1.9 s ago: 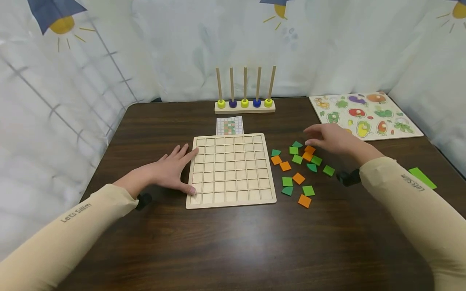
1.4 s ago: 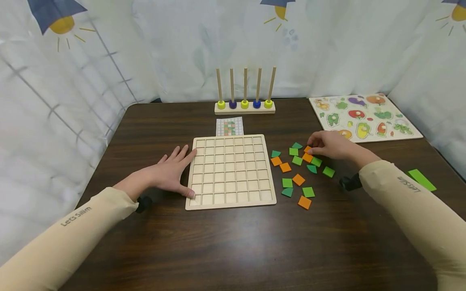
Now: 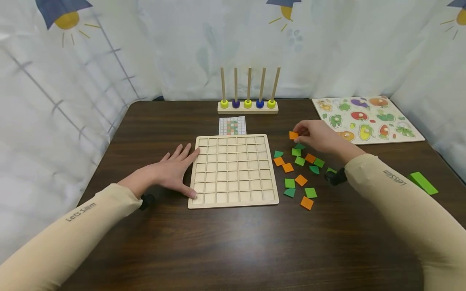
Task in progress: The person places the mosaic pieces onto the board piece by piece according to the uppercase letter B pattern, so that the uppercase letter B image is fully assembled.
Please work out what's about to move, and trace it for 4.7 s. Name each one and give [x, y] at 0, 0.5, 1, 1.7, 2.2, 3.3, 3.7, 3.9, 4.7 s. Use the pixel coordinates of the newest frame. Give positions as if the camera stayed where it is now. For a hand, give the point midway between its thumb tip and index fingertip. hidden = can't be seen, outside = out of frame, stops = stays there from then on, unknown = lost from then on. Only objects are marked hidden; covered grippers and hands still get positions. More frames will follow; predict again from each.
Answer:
orange square tile: [293, 136] [237, 140] [222, 147] stops
light green square tile: [296, 152] hidden hidden hidden hidden [296, 151] [296, 151] [296, 150] [236, 147]
right hand: [288, 137] [231, 142] [216, 148] [216, 148] [238, 140] [292, 151] [292, 151] [292, 151] [231, 149]

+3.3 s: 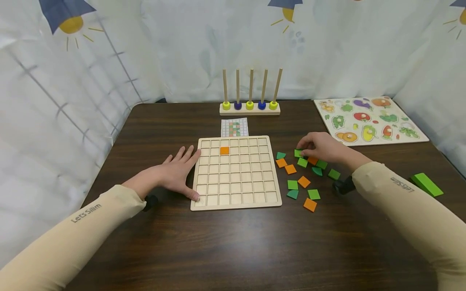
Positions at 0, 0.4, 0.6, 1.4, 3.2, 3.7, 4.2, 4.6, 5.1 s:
light green square tile: [299, 153] [298, 152] [299, 151] [239, 149] [234, 150] stops
dark green quarter-circle tile: [302, 147] [302, 147] [302, 147] [302, 147] [301, 146] [287, 138] [263, 132] [252, 138] [243, 150]
right hand: [294, 152] [295, 152] [295, 152] [234, 150] [295, 145] [278, 139] [254, 134] [245, 138] [237, 149]

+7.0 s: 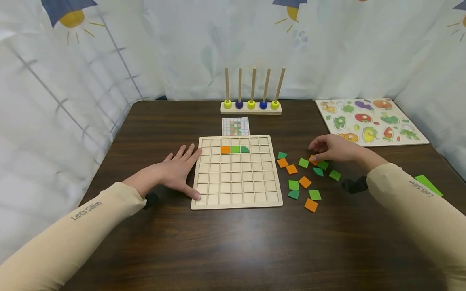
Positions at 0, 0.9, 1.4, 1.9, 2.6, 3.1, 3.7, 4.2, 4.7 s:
orange square tile: [313, 160] [312, 154] [310, 150] [261, 150] [246, 157] stops
right hand: [304, 155] [308, 155] [305, 151] [258, 150] [240, 159] [239, 158] [254, 151] [292, 153] [274, 156]

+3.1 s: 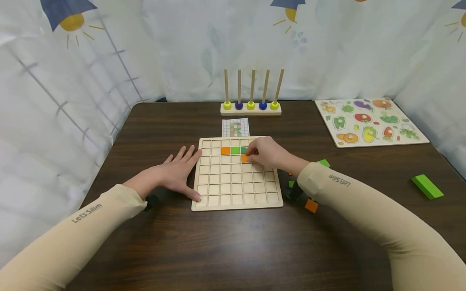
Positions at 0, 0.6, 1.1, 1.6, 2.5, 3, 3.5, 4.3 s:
dark green quarter-circle tile: [282, 156] [282, 156] [282, 156] [281, 155] [272, 154] [254, 159] [248, 164] [251, 158]
right hand: [239, 159] [254, 152] [292, 153] [274, 157] [266, 157] [248, 158] [241, 164] [243, 155]

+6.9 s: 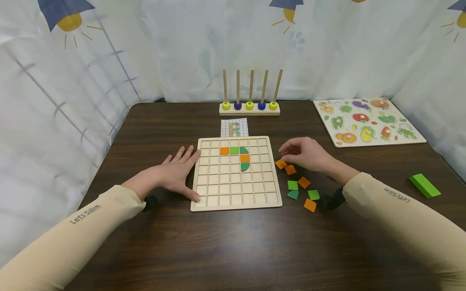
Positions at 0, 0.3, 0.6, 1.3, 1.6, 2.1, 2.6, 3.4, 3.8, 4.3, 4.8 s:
light green square tile: [303, 163] [303, 163] [302, 163] [288, 152] [271, 152] [242, 161] [236, 165] stops
right hand: [276, 157] [284, 157] [294, 163] [282, 153] [265, 154] [236, 163] [229, 166] [229, 170] [238, 163] [300, 155] [314, 162]

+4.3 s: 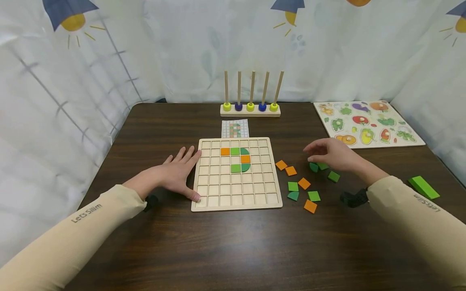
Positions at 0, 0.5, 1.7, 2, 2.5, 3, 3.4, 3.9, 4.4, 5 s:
light green square tile: [323, 166] [322, 163] [255, 150] [233, 154] [225, 159] stops
orange square tile: [291, 171] [291, 171] [291, 171] [291, 171] [291, 171] [291, 171] [291, 171] [291, 171] [291, 171] [255, 159]
right hand: [300, 156] [314, 163] [250, 150] [227, 156] [219, 162] [218, 162] [235, 155] [284, 162] [286, 173] [251, 160]

